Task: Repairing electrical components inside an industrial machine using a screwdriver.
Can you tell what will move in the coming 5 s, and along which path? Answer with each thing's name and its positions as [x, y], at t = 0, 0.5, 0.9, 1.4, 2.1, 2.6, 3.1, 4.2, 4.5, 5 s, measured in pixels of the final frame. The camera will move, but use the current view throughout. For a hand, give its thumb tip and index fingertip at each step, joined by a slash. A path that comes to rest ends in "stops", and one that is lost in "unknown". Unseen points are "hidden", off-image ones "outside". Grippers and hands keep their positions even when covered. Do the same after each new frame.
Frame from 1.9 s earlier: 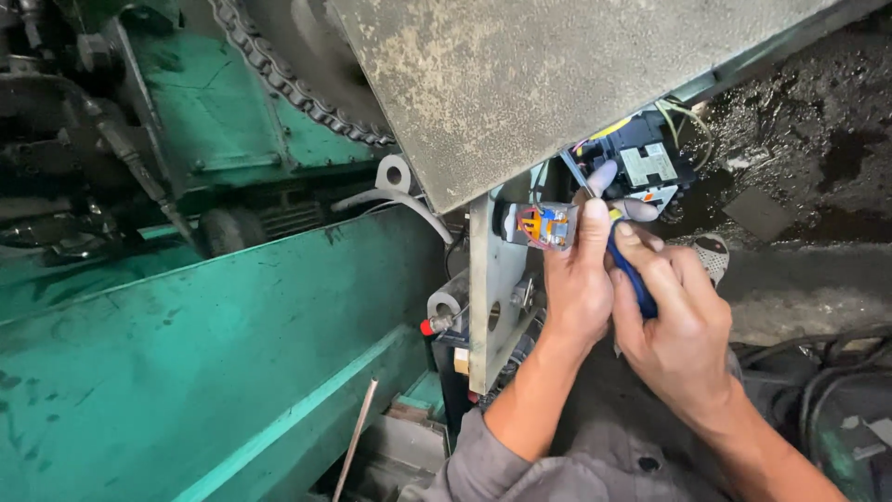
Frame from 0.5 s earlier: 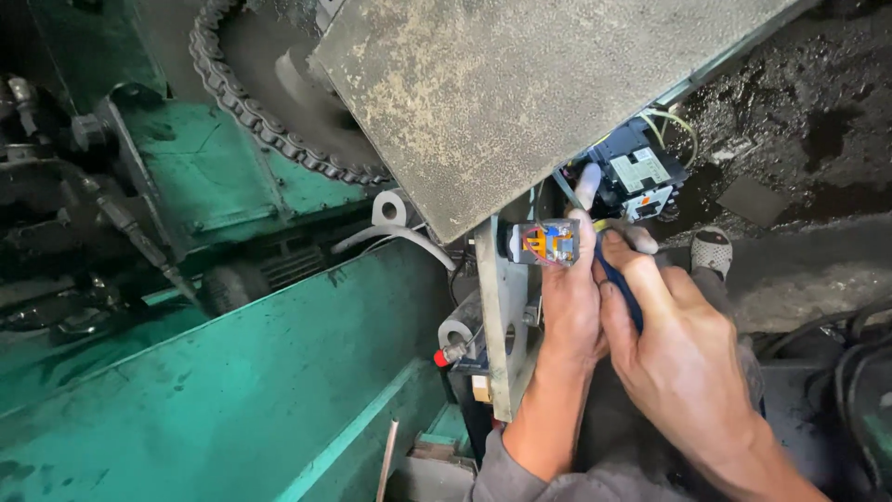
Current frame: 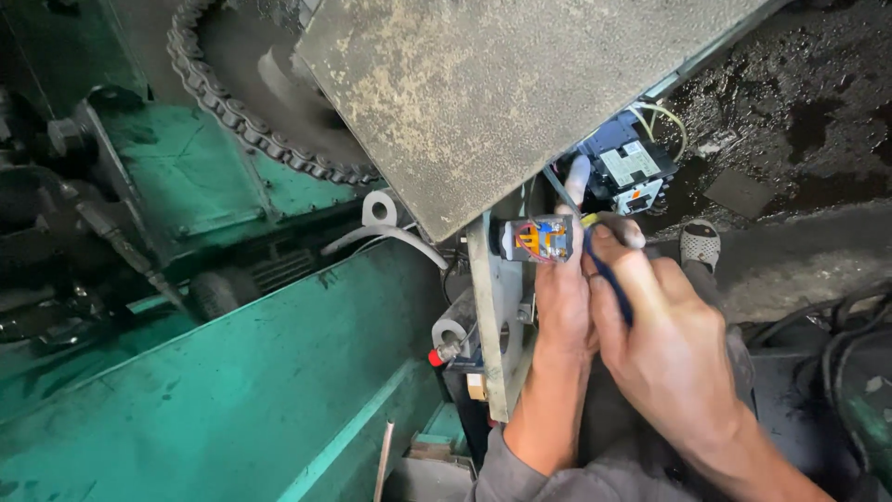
left hand: [568, 220]/[585, 184] [561, 213]/[588, 166] [562, 223]/[604, 186] [582, 240]/[601, 227] [584, 240]/[608, 233] [584, 237]/[601, 228] [580, 231]/[595, 191] [569, 260]/[597, 218] [565, 255]/[597, 227] [576, 252]/[611, 243]
right hand: [596, 283]/[601, 234] [605, 292]/[601, 240] [599, 278]/[610, 241] [597, 277]/[605, 243] [632, 313]/[650, 258] [603, 314]/[624, 284] [601, 307]/[608, 266] [596, 314]/[584, 295] [596, 339]/[642, 278] [616, 305]/[598, 282]

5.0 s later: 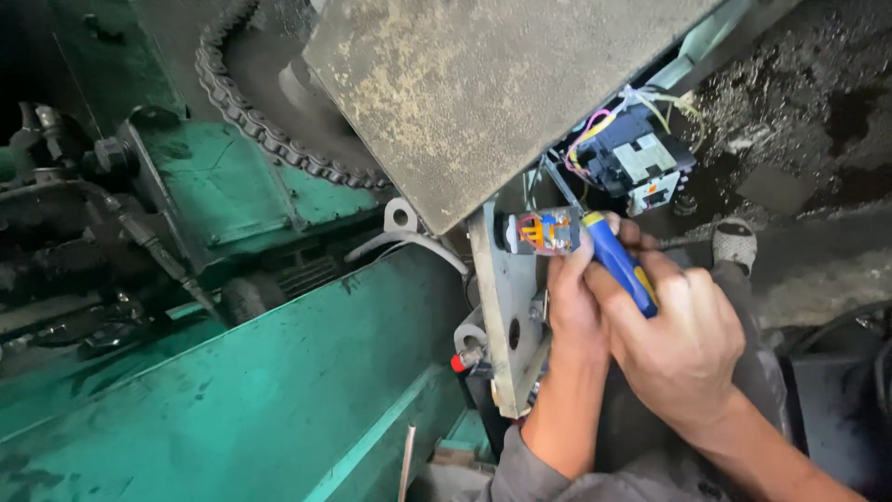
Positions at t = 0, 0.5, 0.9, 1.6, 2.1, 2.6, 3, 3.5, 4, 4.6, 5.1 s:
blue and yellow screwdriver: [592, 220] [592, 219] [593, 230] [623, 209] [653, 236] [665, 171] [681, 173] [696, 182] [764, 237] [820, 285] [816, 284]
left hand: [573, 239]/[609, 229] [583, 233]/[609, 200] [571, 230]/[606, 193] [607, 216]/[631, 167] [645, 218]/[656, 187] [658, 162]/[648, 124] [653, 170]/[631, 132] [612, 148]/[560, 121] [599, 133]/[604, 142] [580, 107]/[607, 129] [561, 150]/[539, 146]
right hand: [613, 288]/[593, 265] [633, 319]/[613, 300] [608, 319]/[612, 248] [637, 284]/[661, 224] [676, 310]/[700, 258] [680, 243]/[685, 175] [706, 237]/[717, 166] [716, 243]/[733, 171] [784, 300]/[796, 235] [840, 355]/[857, 296] [846, 347]/[855, 282]

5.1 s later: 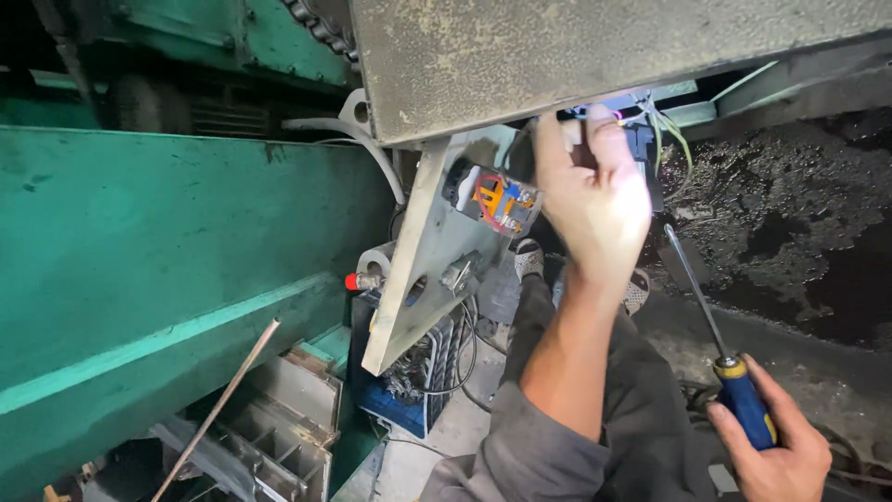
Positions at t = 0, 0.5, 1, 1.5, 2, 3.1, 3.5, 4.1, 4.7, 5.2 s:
blue and yellow screwdriver: [721, 350] [707, 260] [648, 227] [649, 231] [692, 250] [666, 189] [691, 183] [720, 260] [717, 206] [766, 227]
left hand: [599, 111]/[577, 97] [598, 145]/[579, 111] [605, 240]/[598, 211] [610, 240]/[610, 222] [659, 178]/[619, 123] [640, 132]/[645, 131] [653, 137]/[643, 115] [614, 105]/[609, 122] [629, 109]/[614, 96] [624, 144]/[623, 107]
right hand: [713, 409]/[751, 362] [710, 327]/[748, 266] [653, 286]/[681, 229] [652, 287]/[680, 234] [692, 311]/[726, 258] [667, 248]/[700, 180] [706, 241]/[726, 170] [713, 322]/[750, 269] [683, 238]/[733, 217] [673, 238]/[726, 226]

